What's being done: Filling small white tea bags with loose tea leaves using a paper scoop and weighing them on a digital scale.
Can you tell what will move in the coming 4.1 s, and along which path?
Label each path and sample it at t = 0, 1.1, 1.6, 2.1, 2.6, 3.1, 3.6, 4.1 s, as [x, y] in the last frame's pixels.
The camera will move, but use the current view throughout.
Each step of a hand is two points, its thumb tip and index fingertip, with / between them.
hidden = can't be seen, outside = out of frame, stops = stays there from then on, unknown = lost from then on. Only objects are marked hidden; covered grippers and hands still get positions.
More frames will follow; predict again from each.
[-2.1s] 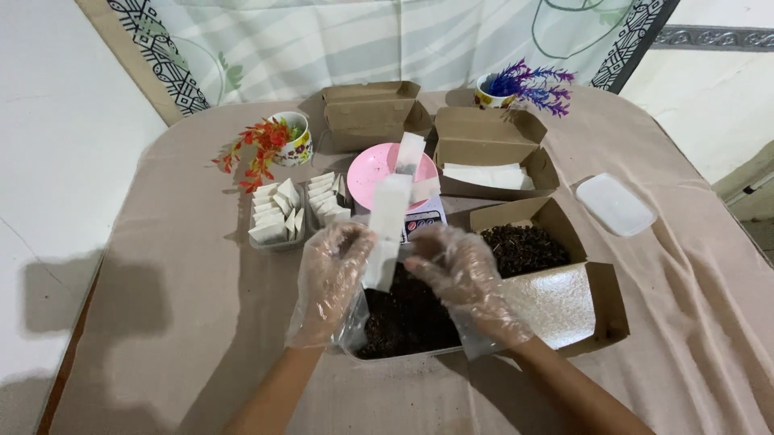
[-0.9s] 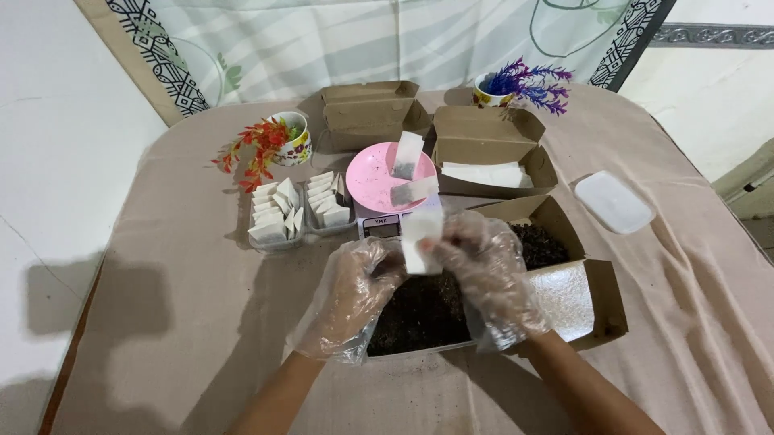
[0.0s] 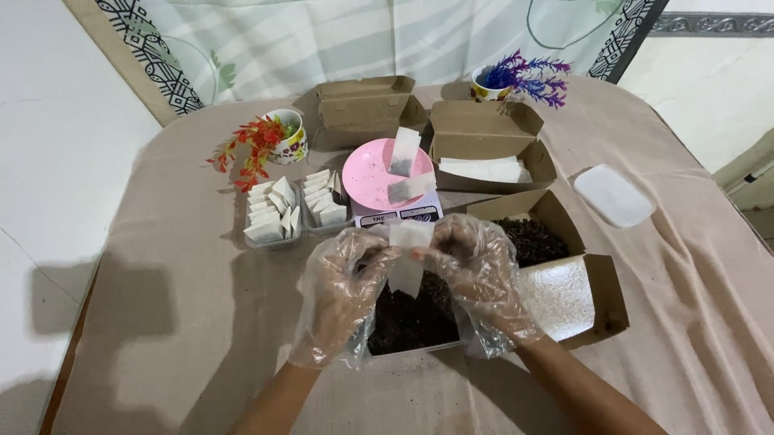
white paper tea bag: [410, 254] [381, 253] [404, 255] [379, 265] [380, 252] [381, 242] [373, 252] [373, 231]
white paper tea bag: hidden [398, 272] [412, 261] [463, 175] [471, 171] [491, 178] stops
left hand: [393, 250]/[391, 246] [371, 235]/[379, 241] [381, 243]/[391, 243] [373, 254]/[392, 241] [368, 245]/[372, 237] [365, 250]/[368, 236] [352, 230]/[350, 239] [358, 245]/[370, 244]
right hand: [428, 246]/[436, 245] [457, 239]/[450, 232] [441, 237]/[431, 230] [492, 180]/[497, 160] [495, 160]/[484, 160] [383, 267]/[383, 261] [413, 235]/[406, 217] [413, 255]/[408, 225]

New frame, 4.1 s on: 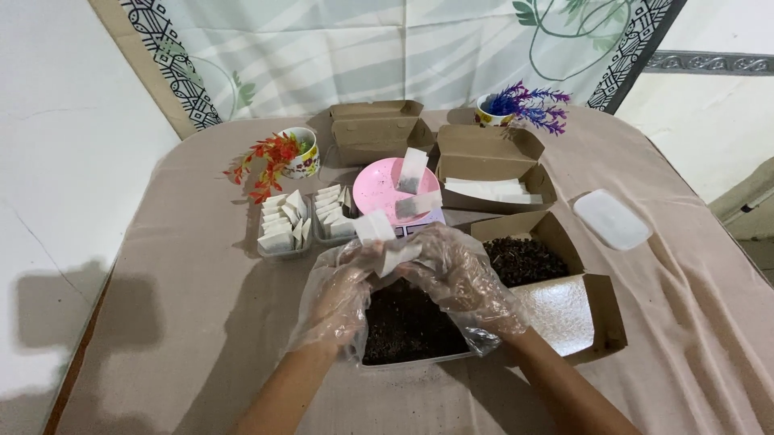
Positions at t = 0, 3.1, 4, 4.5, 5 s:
left hand: [372, 253]/[383, 253] [390, 237]/[394, 262] [373, 245]/[371, 259] stops
right hand: [421, 267]/[416, 239] [414, 285]/[412, 280] [428, 290]/[432, 303] [421, 313]/[418, 311] [415, 341]/[403, 299]

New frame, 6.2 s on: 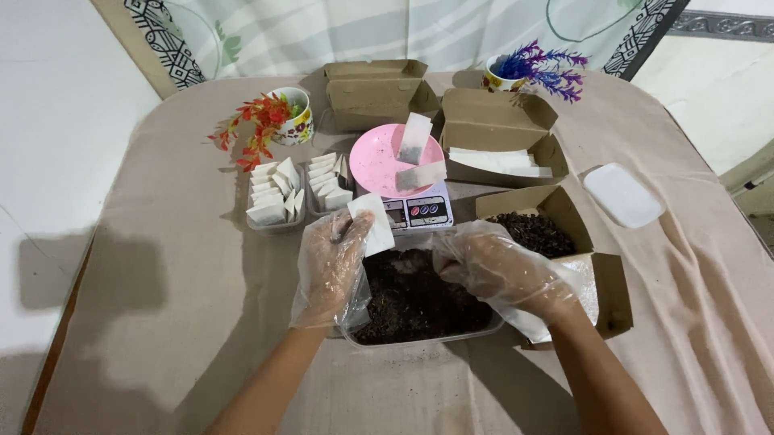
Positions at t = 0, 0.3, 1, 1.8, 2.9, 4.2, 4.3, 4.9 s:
right hand: [465, 289]/[465, 263] [428, 283]/[433, 264] [417, 281]/[419, 277] [420, 283]/[419, 287] [437, 288]/[429, 271] [460, 299]/[447, 263] [460, 295]/[449, 260] [443, 292]/[438, 266]

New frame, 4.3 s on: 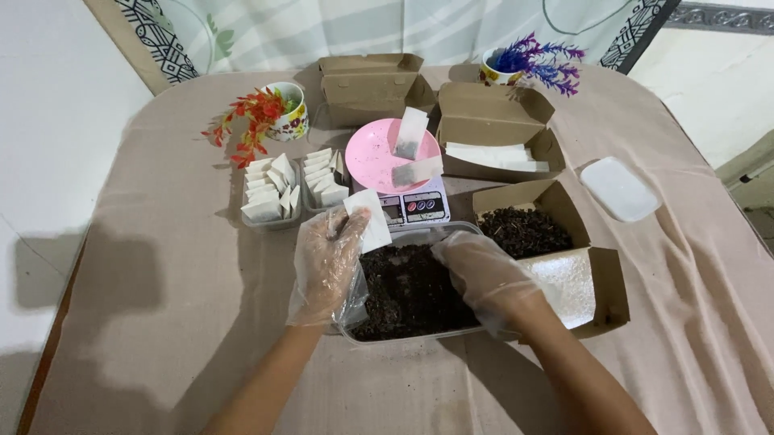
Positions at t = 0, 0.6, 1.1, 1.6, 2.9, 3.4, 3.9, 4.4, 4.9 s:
left hand: [368, 216]/[367, 235] [365, 216]/[367, 227] [366, 217]/[366, 227] [367, 216]/[366, 234] [369, 216]/[351, 242] [373, 219]/[373, 228] [367, 221]/[369, 233] [369, 221]/[360, 237] [371, 218]/[371, 227]
right hand: [455, 291]/[444, 256] [437, 288]/[433, 262] [444, 274]/[439, 257] [418, 267]/[413, 258] [456, 279]/[452, 271] [437, 289]/[436, 285] [445, 287]/[445, 287] [400, 264]/[400, 269] [400, 266]/[404, 276]

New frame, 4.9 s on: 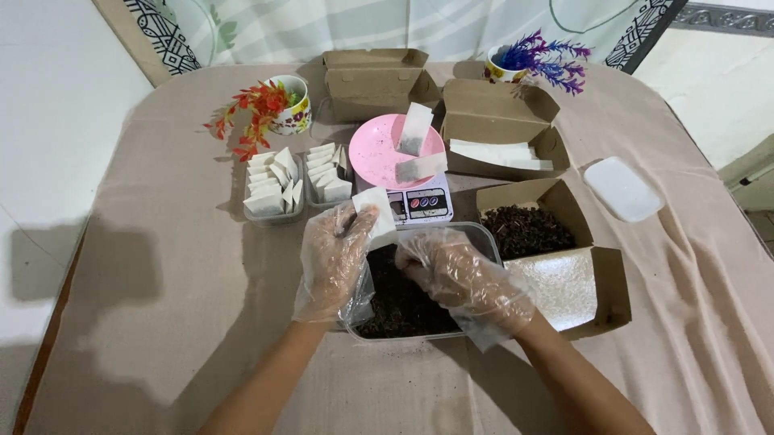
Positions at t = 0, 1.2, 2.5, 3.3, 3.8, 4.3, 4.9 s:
white paper tea bag: [375, 216] [377, 219] [429, 263] [425, 232] [418, 230] [421, 230] [413, 228]
left hand: [376, 215]/[376, 224] [376, 217]/[375, 235] [454, 263]/[437, 260] [427, 247]/[418, 244] [424, 234]/[416, 226] [432, 245]/[423, 238] [408, 231]/[394, 239]
right hand: [404, 264]/[408, 274] [534, 221]/[524, 223] [437, 249]/[437, 255] [418, 233]/[421, 233] [416, 244]/[418, 243] [424, 235]/[425, 242] [433, 246]/[417, 232]

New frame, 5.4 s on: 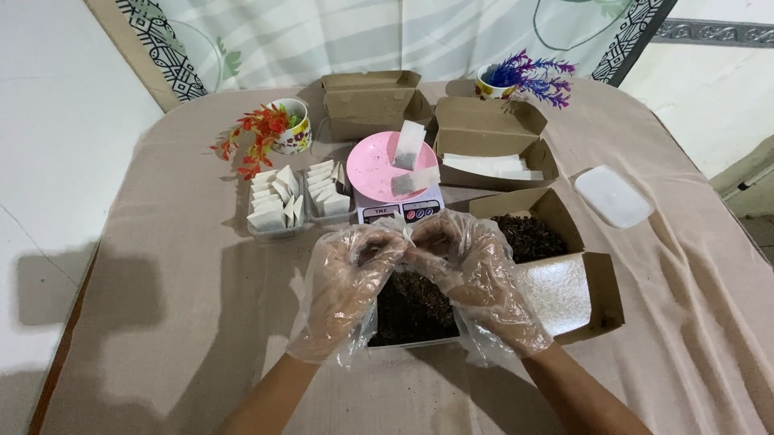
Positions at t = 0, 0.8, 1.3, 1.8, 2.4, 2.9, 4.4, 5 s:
white paper tea bag: [405, 239] [406, 236] [408, 238] [398, 235] [415, 229] [421, 231] [396, 234] [415, 251]
left hand: [413, 236]/[407, 244] [422, 240]/[408, 241] [402, 250]/[397, 208] [412, 240]/[402, 228] [434, 256]/[417, 236] [387, 238]/[404, 223] [371, 243]/[379, 237] [403, 257]/[404, 254]
right hand: [412, 260]/[397, 240] [410, 235]/[413, 237] [439, 230]/[432, 236] [422, 233]/[421, 218] [422, 246]/[427, 230] [456, 245]/[427, 213] [436, 319]/[433, 274] [444, 257]/[435, 245]

